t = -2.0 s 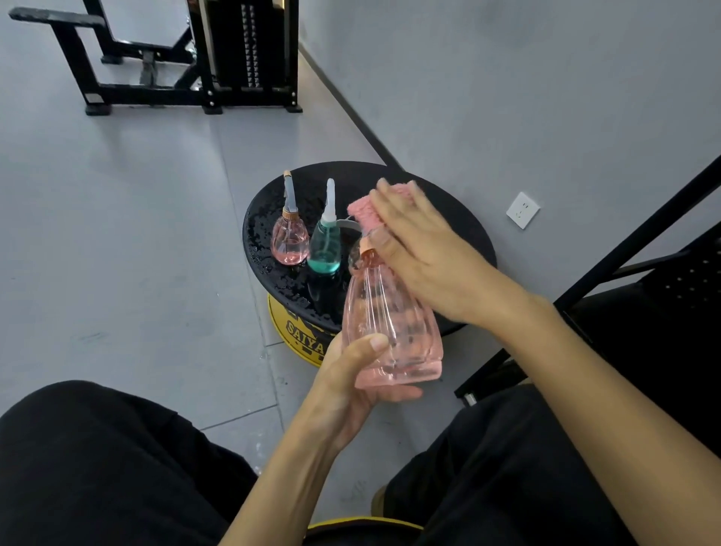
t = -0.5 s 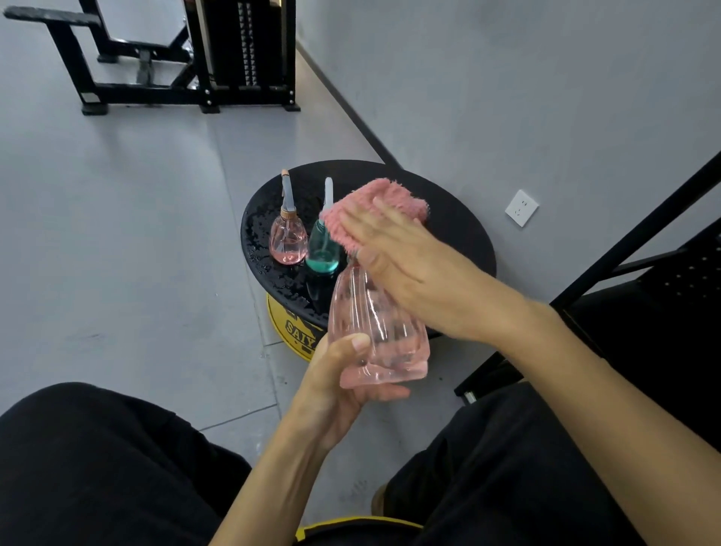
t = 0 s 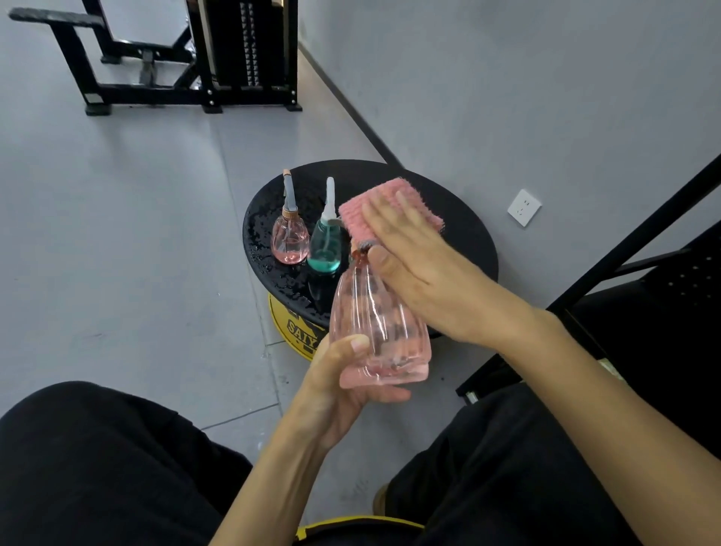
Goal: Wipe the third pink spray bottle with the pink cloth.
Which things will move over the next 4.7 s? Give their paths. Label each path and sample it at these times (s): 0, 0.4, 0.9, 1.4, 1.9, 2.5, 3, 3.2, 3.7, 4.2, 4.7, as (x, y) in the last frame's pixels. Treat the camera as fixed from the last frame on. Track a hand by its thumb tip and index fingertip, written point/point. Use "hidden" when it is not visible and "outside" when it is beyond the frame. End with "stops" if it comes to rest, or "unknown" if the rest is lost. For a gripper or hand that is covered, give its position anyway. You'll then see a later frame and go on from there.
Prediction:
pink spray bottle with grey and peach trigger: (375, 304) (382, 303) (381, 305) (379, 303) (391, 312) (363, 303) (354, 312) (344, 315) (342, 313) (347, 330) (352, 317)
pink cloth: (386, 207) (388, 206) (390, 206) (383, 203) (386, 210) (377, 230) (346, 259) (342, 267) (349, 271) (349, 272) (349, 264)
left hand: (383, 356)/(399, 311) (388, 357)/(403, 311) (393, 358)/(405, 319) (383, 351)/(404, 300) (395, 365)/(407, 319) (372, 349)/(392, 312) (373, 346)/(398, 312) (366, 340)/(387, 309) (359, 333)/(400, 302) (343, 320)/(391, 299) (348, 307)/(383, 277)
right hand: (373, 250)/(367, 197) (374, 225)/(371, 180) (373, 224)/(366, 187) (389, 239)/(388, 189) (371, 233)/(384, 179) (385, 268)/(362, 242) (350, 284)/(339, 237) (354, 300)/(347, 242) (348, 292)/(355, 238) (339, 293)/(356, 224) (355, 282)/(358, 223)

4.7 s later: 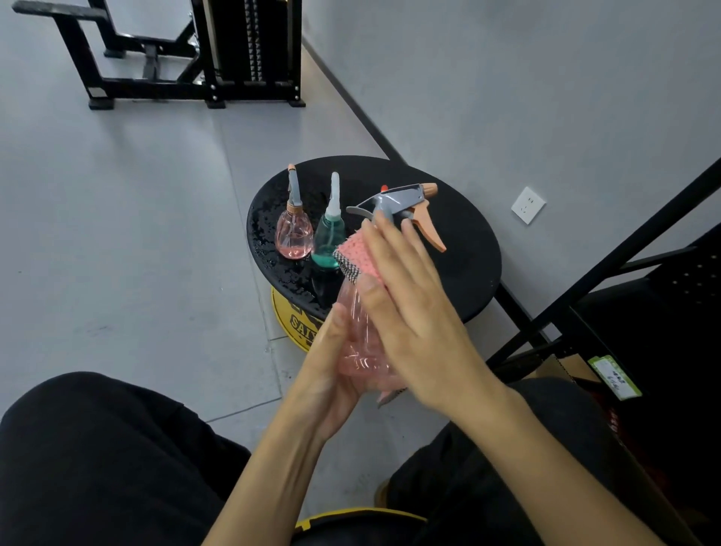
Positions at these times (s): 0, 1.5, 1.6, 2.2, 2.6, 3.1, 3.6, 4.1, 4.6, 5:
pink spray bottle with grey and peach trigger: (359, 308) (356, 299) (366, 292) (351, 296) (353, 301) (361, 217) (358, 217) (358, 234) (368, 236) (354, 236)
pink cloth: (357, 256) (362, 262) (371, 242) (352, 245) (354, 254) (340, 263) (337, 268) (350, 272) (354, 280) (347, 276)
left hand: (357, 297)/(389, 270) (335, 278)/(373, 262) (325, 278)/(380, 270) (338, 291)/(379, 280) (335, 282)/(379, 267) (334, 291)/(372, 275) (334, 287)/(358, 273) (329, 290)/(357, 269) (338, 284)/(370, 270) (340, 294)/(357, 280)
right hand: (363, 273)/(366, 215) (368, 288)/(377, 228) (384, 262)/(385, 213) (363, 266)/(362, 209) (361, 272)/(365, 215) (337, 286)/(338, 231) (345, 290)/(337, 236) (353, 303)/(345, 245) (350, 318)/(353, 252) (316, 338)/(324, 260)

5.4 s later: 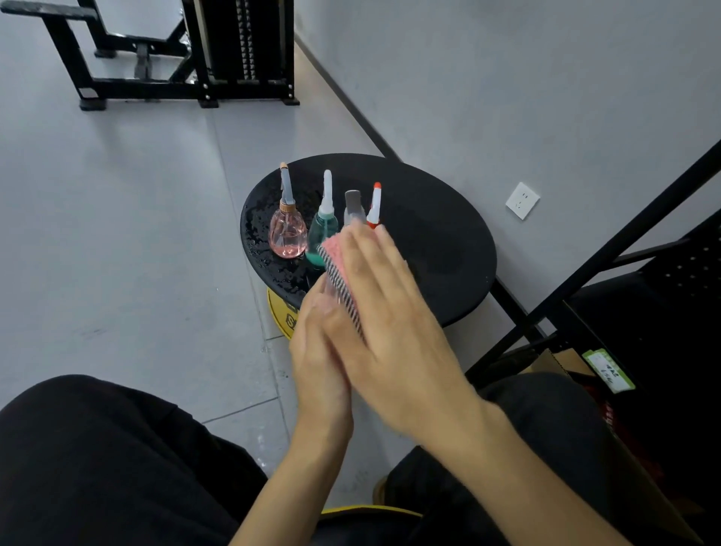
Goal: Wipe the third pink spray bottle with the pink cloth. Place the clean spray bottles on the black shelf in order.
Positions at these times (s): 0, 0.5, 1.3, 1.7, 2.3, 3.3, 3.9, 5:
pink spray bottle with grey and peach trigger: (354, 211) (350, 215) (367, 243) (410, 263) (435, 250) (420, 239) (443, 225) (443, 225)
pink cloth: (336, 265) (333, 265) (367, 274) (429, 266) (464, 258) (460, 244) (464, 234) (484, 217)
left hand: (332, 290)/(353, 267) (322, 290)/(341, 269) (348, 287)/(386, 279) (406, 258)/(414, 257) (453, 255)/(439, 253) (427, 249)/(408, 230) (471, 215)/(485, 216) (494, 184)/(504, 180)
right hand: (324, 292)/(341, 223) (335, 293)/(337, 230) (370, 307)/(350, 265) (433, 279)/(420, 246) (466, 249)/(465, 230) (466, 227)/(462, 210) (480, 203)/(471, 184) (511, 220)/(522, 160)

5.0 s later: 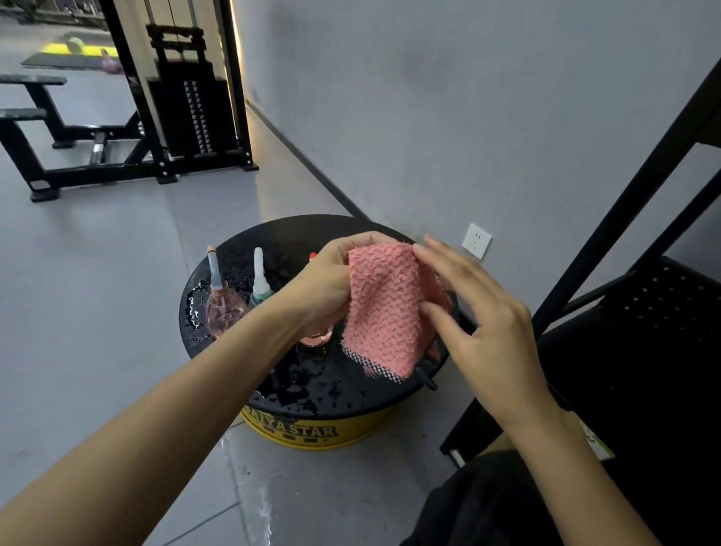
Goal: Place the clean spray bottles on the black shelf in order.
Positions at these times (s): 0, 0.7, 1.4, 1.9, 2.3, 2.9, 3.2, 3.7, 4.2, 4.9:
pink spray bottle with grey and peach trigger: (378, 295) (378, 295) (378, 295) (378, 295) (378, 295) (371, 300) (376, 305) (371, 307) (425, 293) outside
pink cloth: (390, 307) (389, 321) (433, 311) (422, 325) (415, 344) stops
left hand: (398, 268)/(406, 263) (383, 300)/(407, 291) (404, 299)/(424, 300) (403, 329)/(416, 313) (392, 354)/(397, 347) (374, 318)/(358, 294) (379, 305)/(374, 298) (371, 306)/(369, 297) (426, 289)/(422, 275) outside
right hand: (422, 305)/(416, 244) (418, 331)/(424, 268) (462, 298)/(457, 279) (441, 324)/(437, 306) (425, 371)/(421, 341) (417, 347)/(407, 336) (416, 350)/(407, 343) (421, 346)/(410, 338) (497, 343)/(479, 334) outside

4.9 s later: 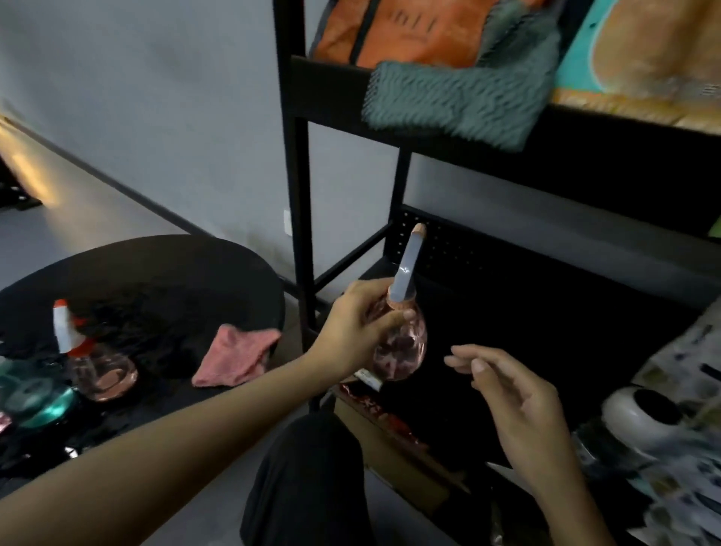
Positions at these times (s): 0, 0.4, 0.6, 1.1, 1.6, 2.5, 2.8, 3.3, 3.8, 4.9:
pink spray bottle with grey and peach trigger: (400, 321) (440, 285) (443, 282) (441, 281) stops
clear spray bottle with red and white trigger: (96, 362) (96, 362) (96, 362) (96, 362) (96, 362) (96, 362) (117, 362) (107, 363) (174, 323) (486, 314)
left hand: (413, 311)/(412, 301) (428, 269)/(437, 268) (437, 274)/(444, 262) (445, 274)/(437, 246) (282, 297)/(299, 293) (82, 371)/(61, 351) (103, 346)/(92, 337) (102, 349)/(93, 342) (178, 311)/(172, 294) (504, 307)/(497, 284)
right hand: (472, 364)/(451, 355) (490, 365)/(467, 357) (482, 367)/(464, 353) (470, 358)/(447, 353) (360, 330)/(339, 329) (153, 373)/(132, 373) (155, 381)/(132, 378) (160, 366)/(142, 364) (266, 348)/(249, 341) (507, 376)/(490, 363)

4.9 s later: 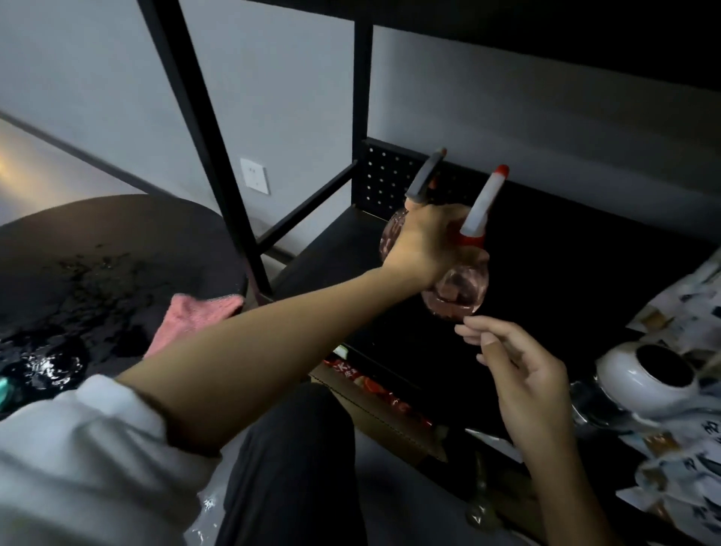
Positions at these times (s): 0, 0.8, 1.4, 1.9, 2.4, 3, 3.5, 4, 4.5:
clear spray bottle with red and white trigger: (461, 265) (471, 253) (451, 258) stops
green spray bottle with white trigger: (5, 391) (5, 391) (5, 391) (5, 391) (5, 391) outside outside (10, 386) (169, 301)
left hand: (482, 254)/(474, 227) (483, 245)/(475, 214) (291, 268)/(300, 251) (31, 347)/(36, 333) outside outside outside outside (132, 289)/(112, 265)
right hand: (484, 338)/(464, 325) (474, 339)/(458, 329) (360, 314)/(336, 303) (134, 322)/(97, 322) (30, 355)/outside (49, 357)/(21, 361) (53, 356)/(25, 360) (89, 358)/(54, 362) (231, 329)/(200, 326)

